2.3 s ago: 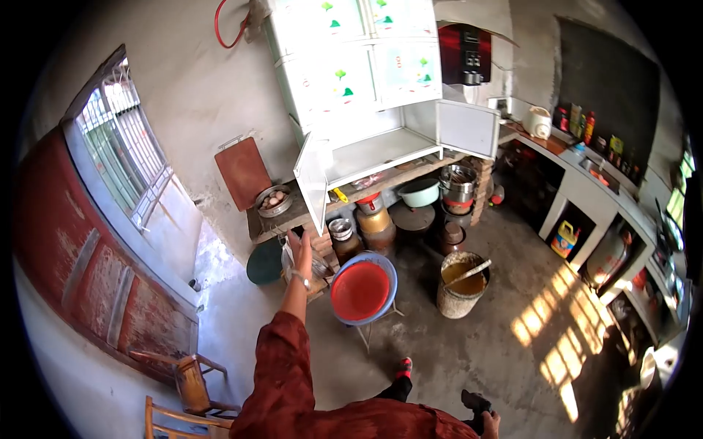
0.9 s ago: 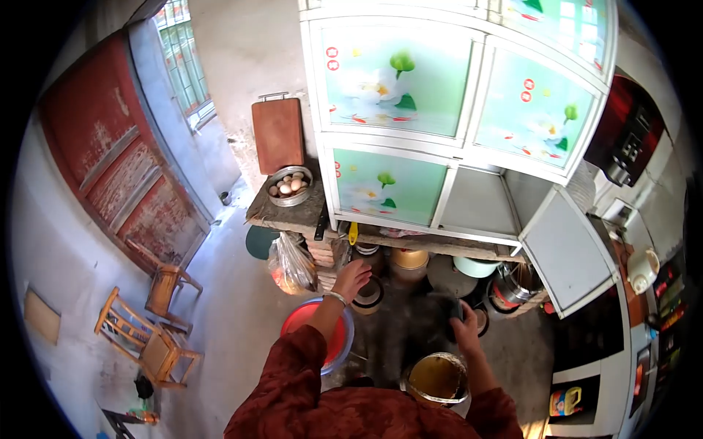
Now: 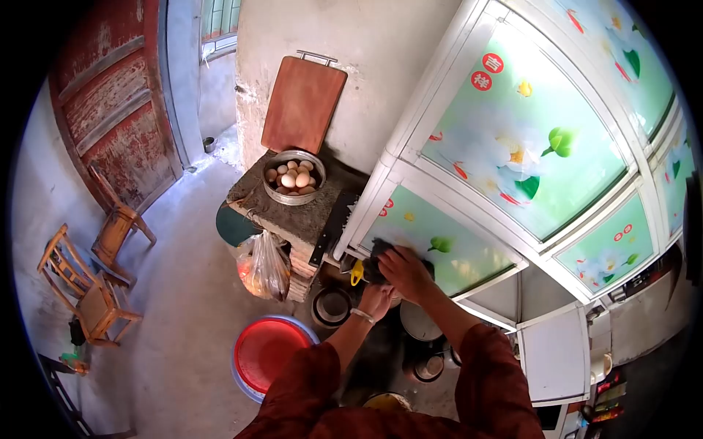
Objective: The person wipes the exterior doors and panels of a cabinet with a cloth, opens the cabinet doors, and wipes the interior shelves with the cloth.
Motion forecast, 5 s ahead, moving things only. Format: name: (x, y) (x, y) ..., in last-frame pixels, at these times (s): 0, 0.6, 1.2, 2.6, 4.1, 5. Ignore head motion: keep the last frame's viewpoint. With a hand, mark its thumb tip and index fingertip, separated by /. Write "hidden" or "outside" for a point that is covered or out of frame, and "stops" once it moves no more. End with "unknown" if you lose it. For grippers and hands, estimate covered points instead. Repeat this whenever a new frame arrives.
dark grey cloth: (384, 261) (454, 264) (473, 275) (438, 342) (500, 349) (478, 317)
green lotus-print cabinet door: (554, 356) (554, 356) (554, 356) (554, 356) (531, 304) (541, 310)
left hand: (388, 278)/(386, 264) (375, 279)/(380, 275) (329, 308)/(339, 304) (331, 344)/(341, 336) (497, 293)/(499, 288) (497, 295)/(498, 282)
right hand: (389, 276)/(381, 263) (462, 266)/(461, 253) (481, 282)/(484, 270) (460, 335)/(457, 328) (507, 351)/(515, 339) (470, 323)/(482, 311)

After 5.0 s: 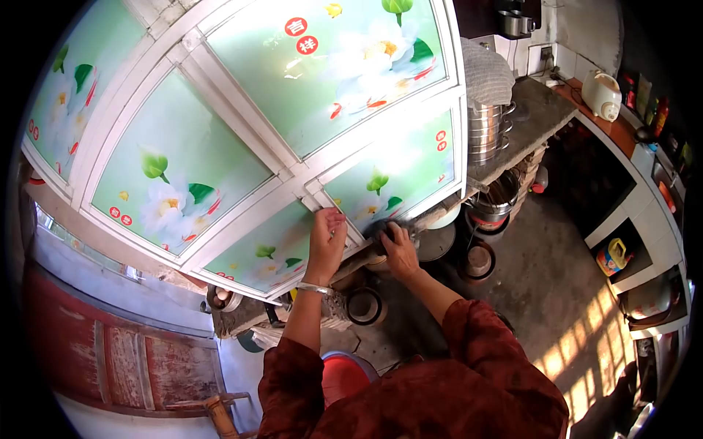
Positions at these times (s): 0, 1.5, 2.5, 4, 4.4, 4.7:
dark grey cloth: (387, 234) (365, 156) (403, 171) (222, 253) (216, 258) (234, 251)
left hand: (343, 223)/(336, 210) (350, 224)/(339, 210) (349, 219)/(335, 210) (278, 296)/(275, 285) (272, 333)/(267, 321) (273, 334)/(269, 322)
right hand: (388, 245)/(380, 228) (363, 170)/(346, 132) (412, 167)/(410, 132) (222, 262)/(205, 265) (207, 273)/(192, 274) (236, 252)/(216, 253)

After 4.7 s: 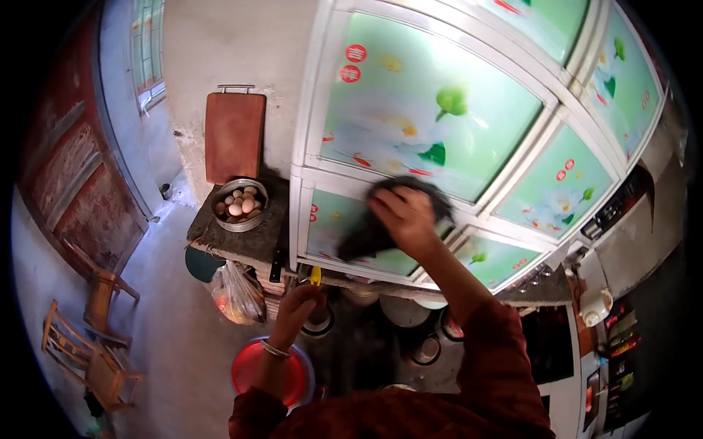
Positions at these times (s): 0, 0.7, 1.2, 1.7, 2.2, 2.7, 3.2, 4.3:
dark grey cloth: (393, 217) (415, 238) (295, 204) (332, 225) (433, 226) (330, 122) (300, 97) (320, 140)
left hand: (311, 302)/(316, 289) (288, 322)/(291, 309) (281, 325)/(283, 312) (252, 346)/(256, 337) (296, 327)/(301, 319) (305, 307)/(311, 300) (302, 305)/(308, 298) (251, 333)/(254, 326)
right hand: (389, 218)/(375, 202) (422, 230)/(413, 209) (290, 191)/(278, 177) (324, 220)/(312, 208) (436, 207)/(429, 192) (329, 77)/(311, 62) (309, 40)/(299, 28) (325, 102)/(298, 80)

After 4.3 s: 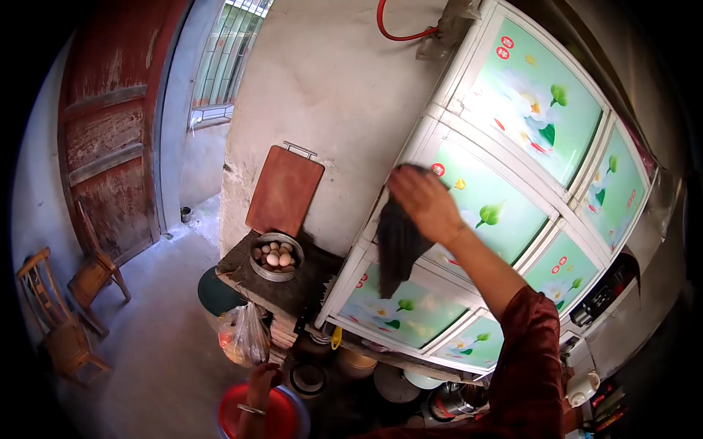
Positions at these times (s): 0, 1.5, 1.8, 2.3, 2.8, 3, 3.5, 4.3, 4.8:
dark grey cloth: (402, 228) (533, 258) (532, 263) (520, 290) (562, 267) (530, 257) (506, 308) (477, 307) (514, 299)
left hand: (273, 372)/(277, 366) (331, 386)/(335, 381) (336, 389)/(339, 385) (335, 391)/(340, 386) (342, 385)/(347, 381) (349, 384)/(353, 380) (351, 384)/(355, 380) (343, 384)/(349, 380) (331, 390)/(336, 386)
right hand: (411, 201)/(398, 180) (547, 247)/(553, 232) (542, 253)/(546, 245) (532, 286)/(537, 276) (572, 249)/(579, 237) (552, 254)/(555, 246) (521, 302)/(526, 292) (490, 303)/(497, 293) (532, 281)/(544, 270)

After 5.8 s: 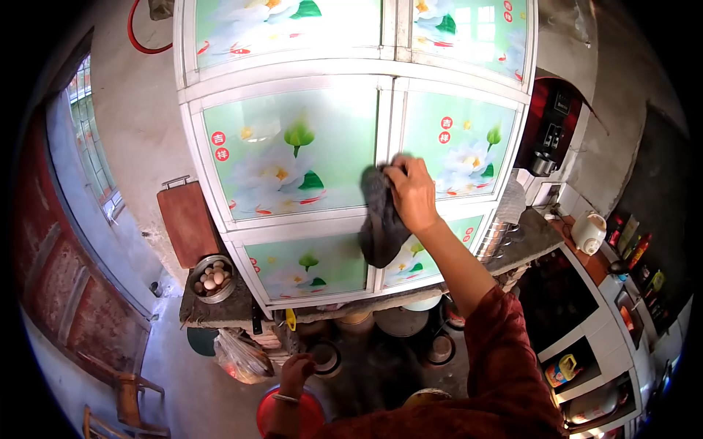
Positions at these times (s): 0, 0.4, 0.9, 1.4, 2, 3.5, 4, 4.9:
dark grey cloth: (383, 216) (384, 208) (376, 259) (455, 134) (517, 158) outside outside (379, 95)
left hand: (306, 360)/(310, 355) (305, 361)/(308, 356) (293, 368)/(296, 362) (290, 367)/(291, 361) (208, 261)/(206, 244) (353, 97)/(325, 47) unknown
right hand: (395, 183)/(389, 174) (397, 174)/(389, 163) (384, 246)/(382, 239) (436, 132)/(449, 103) (529, 127)/(533, 118) outside outside (397, 55)/(397, 54)

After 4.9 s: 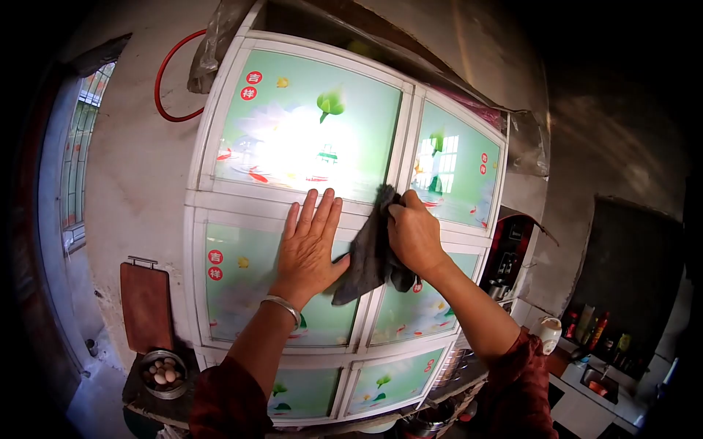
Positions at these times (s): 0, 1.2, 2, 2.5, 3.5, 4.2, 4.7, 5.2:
dark grey cloth: (373, 252) (399, 234) (394, 261) (400, 263) (411, 243) (399, 216) (404, 216) (408, 222)
right hand: (395, 217)/(395, 215) (402, 187)/(409, 162) (410, 198)/(417, 195) (421, 211)/(424, 196) (434, 185)/(440, 175) (396, 176)/(400, 150) (400, 174)/(398, 149) (411, 174)/(402, 157)

